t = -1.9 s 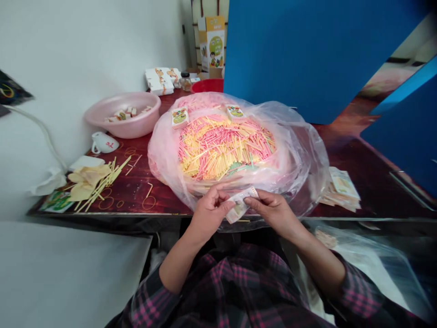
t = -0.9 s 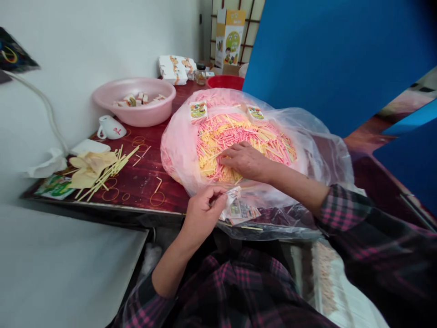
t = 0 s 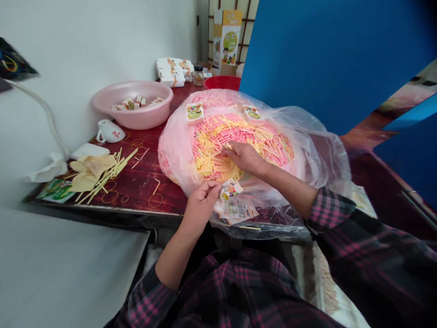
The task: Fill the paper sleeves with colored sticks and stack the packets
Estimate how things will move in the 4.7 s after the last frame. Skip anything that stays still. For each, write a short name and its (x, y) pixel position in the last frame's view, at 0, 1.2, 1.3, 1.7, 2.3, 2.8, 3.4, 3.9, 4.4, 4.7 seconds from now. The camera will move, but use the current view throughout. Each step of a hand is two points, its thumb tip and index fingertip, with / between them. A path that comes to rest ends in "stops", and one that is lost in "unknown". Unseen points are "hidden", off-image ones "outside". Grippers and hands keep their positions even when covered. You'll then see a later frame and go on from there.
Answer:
printed paper sleeve: (229, 191) (235, 187) (236, 187) (235, 185) (233, 180) (252, 186) (295, 214) (344, 191) (365, 199) (365, 199)
printed paper sleeve: hidden hidden hidden hidden hidden (269, 218) (269, 218) (269, 218) (276, 213) (310, 218)
bunch of yellow sticks: (229, 149) (257, 172) (257, 174) (252, 175) (238, 178) (251, 189) hidden hidden hidden hidden
left hand: (223, 186)/(222, 188) (230, 184)/(225, 186) (230, 184)/(224, 186) (229, 185)/(224, 186) (227, 181)/(221, 182) (260, 205)/(251, 186) (279, 222)/(274, 214) (240, 207)/(239, 208) (243, 205)/(244, 207) (254, 210)/(258, 210)
right hand: (224, 148)/(224, 154) (255, 169)/(242, 168) (256, 170)/(243, 171) (250, 167)/(238, 171) (243, 175)/(239, 168) (268, 175)/(261, 185) (315, 209)/(299, 213) (360, 180)/(355, 182) (364, 188)/(351, 183) (264, 209)/(258, 213)

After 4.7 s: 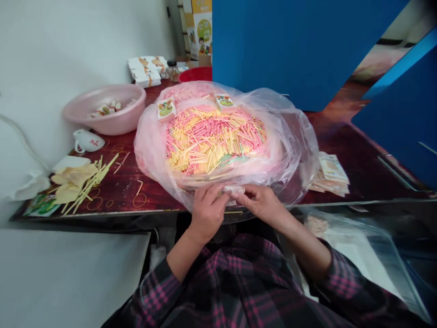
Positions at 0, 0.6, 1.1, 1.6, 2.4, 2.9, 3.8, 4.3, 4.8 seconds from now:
printed paper sleeve: (233, 191) (199, 201) (182, 187) (183, 180) (181, 175) (182, 176) (201, 183) (202, 184) (205, 177)
bunch of yellow sticks: hidden hidden hidden (209, 158) (206, 139) (208, 141) (226, 153) (211, 161) (206, 180)
left hand: (227, 196)/(232, 195) (217, 195)/(220, 191) (200, 185)/(202, 190) (198, 183)/(202, 186) (189, 174)/(190, 175) (191, 177)/(186, 176) (201, 176)/(198, 178) (203, 177)/(199, 180) (203, 176)/(196, 171)
right hand: (234, 194)/(233, 198) (219, 191)/(219, 196) (216, 155)/(206, 160) (211, 155)/(210, 160) (202, 140)/(207, 147) (201, 145)/(203, 149) (219, 153)/(213, 154) (207, 163)/(202, 159) (205, 169)/(207, 166)

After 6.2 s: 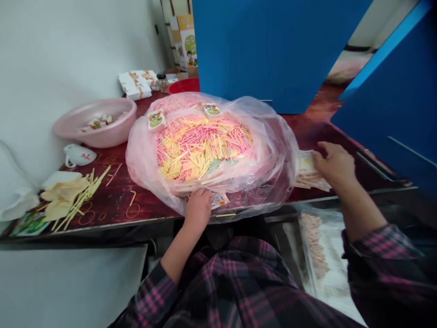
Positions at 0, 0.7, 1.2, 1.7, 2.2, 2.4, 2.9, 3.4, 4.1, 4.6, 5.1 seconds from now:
printed paper sleeve: (307, 162) (280, 168) stops
printed paper sleeve: (216, 200) (210, 201) (202, 197) (195, 194) (198, 191) (198, 193) (199, 195) (201, 194) (190, 184) (191, 188) (197, 189)
bunch of yellow sticks: hidden hidden hidden hidden hidden hidden hidden (201, 170) (193, 159) (205, 143) (201, 160)
left hand: (211, 196)/(213, 201) (213, 203)/(210, 188) (200, 199)/(203, 200) (188, 197)/(191, 197) (189, 195)/(193, 195) (189, 195)/(193, 195) (190, 196)/(194, 198) (192, 193)/(196, 195) (182, 185)/(182, 186) (187, 186)/(182, 187) (191, 184)/(189, 188)
right hand: (315, 151)/(315, 143) (216, 200)/(213, 202) (196, 191)/(211, 204) (191, 166)/(192, 162) (190, 157)/(194, 160) (192, 148)/(197, 154) (204, 165)/(198, 169) (204, 166)/(201, 171) (193, 158)/(191, 162) (200, 137)/(198, 142) (200, 159)/(195, 160)

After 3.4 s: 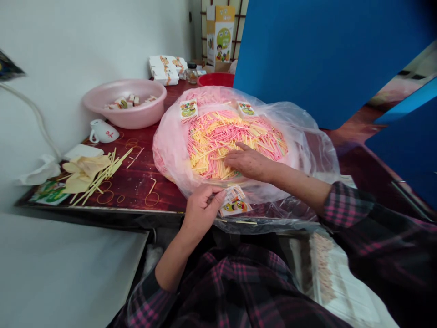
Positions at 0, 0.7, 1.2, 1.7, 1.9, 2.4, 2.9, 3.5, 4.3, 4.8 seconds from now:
printed paper sleeve: (233, 195) (226, 183) (226, 188) (233, 189) (232, 188) (233, 185) (233, 185) (233, 185) (235, 185) (233, 177)
bunch of yellow sticks: (229, 169) (223, 156) (263, 143) (255, 161) (261, 162) (263, 158) (269, 156) (270, 161) (266, 157) (247, 149)
left hand: (224, 193)/(226, 195) (219, 182)/(215, 183) (223, 185)/(215, 184) (229, 183)/(222, 186) (229, 182)/(222, 186) (229, 181)/(222, 184) (230, 180)/(222, 183) (232, 179)/(223, 183) (232, 179)/(223, 183) (234, 171)/(225, 172)
right hand: (233, 166)/(228, 170) (224, 155)/(219, 158) (261, 136)/(252, 140) (255, 160)/(247, 160) (256, 163)/(250, 162) (260, 158)/(252, 159) (267, 154)/(257, 151) (265, 162)/(258, 159) (266, 156)/(256, 155) (247, 145)/(238, 151)

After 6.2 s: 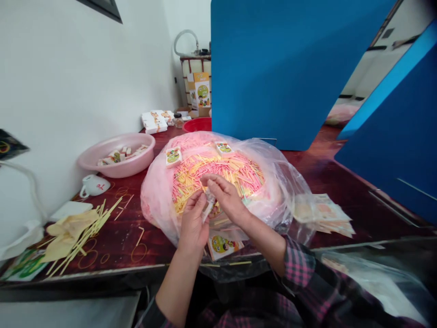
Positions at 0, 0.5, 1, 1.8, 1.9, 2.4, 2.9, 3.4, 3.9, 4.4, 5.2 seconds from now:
printed paper sleeve: (208, 204) (204, 201) (219, 195) (323, 219) (343, 211) (360, 207) (330, 200) (331, 208) stops
printed paper sleeve: (224, 244) (224, 244) (224, 244) (224, 244) (224, 244) (224, 244) (224, 244) (232, 244) (235, 245) (232, 244) (233, 235)
left hand: (208, 193)/(201, 193) (198, 188)/(192, 188) (217, 197)/(207, 194) (317, 222)/(304, 215) (328, 218)/(311, 202) (339, 206)/(337, 199) (362, 235)/(369, 224) (228, 245)/(226, 247) (229, 248)/(230, 247) (231, 249)/(228, 237) (225, 230)/(224, 235)
right hand: (206, 182)/(201, 178) (200, 188)/(199, 182) (216, 191)/(217, 197) (323, 214)/(316, 221) (335, 205)/(325, 206) (360, 198)/(347, 200) (331, 189)/(326, 184) (338, 193)/(334, 189) (268, 238)/(257, 235) (247, 249)/(235, 245) (238, 232)/(238, 230)

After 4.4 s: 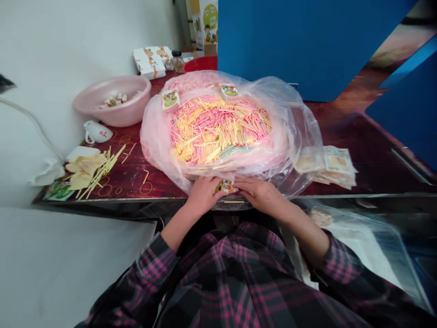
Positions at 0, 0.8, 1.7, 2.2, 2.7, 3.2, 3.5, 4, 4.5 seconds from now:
printed paper sleeve: (227, 186) (227, 174) (207, 138) (219, 161) (212, 154) (208, 152) (206, 146) (207, 139) (206, 139)
printed paper sleeve: hidden (226, 180) (210, 150) (202, 147) (202, 147) (202, 147) (202, 147) hidden hidden
bunch of yellow sticks: hidden hidden hidden hidden hidden hidden hidden (224, 127) (232, 94)
left hand: (225, 191)/(224, 182) (220, 171)/(218, 175) (204, 135)/(205, 139) (219, 158)/(220, 162) (207, 153)/(210, 161) (204, 153)/(207, 154) (200, 145)/(203, 150) (197, 140)/(197, 140) (201, 139)/(197, 141)
right hand: (240, 190)/(229, 187) (231, 171)/(232, 171) (213, 129)/(215, 131) (221, 150)/(234, 171) (229, 134)/(215, 140) (225, 138)/(218, 147) (227, 134)/(217, 140) (221, 128)/(224, 136) (232, 80)/(224, 89)

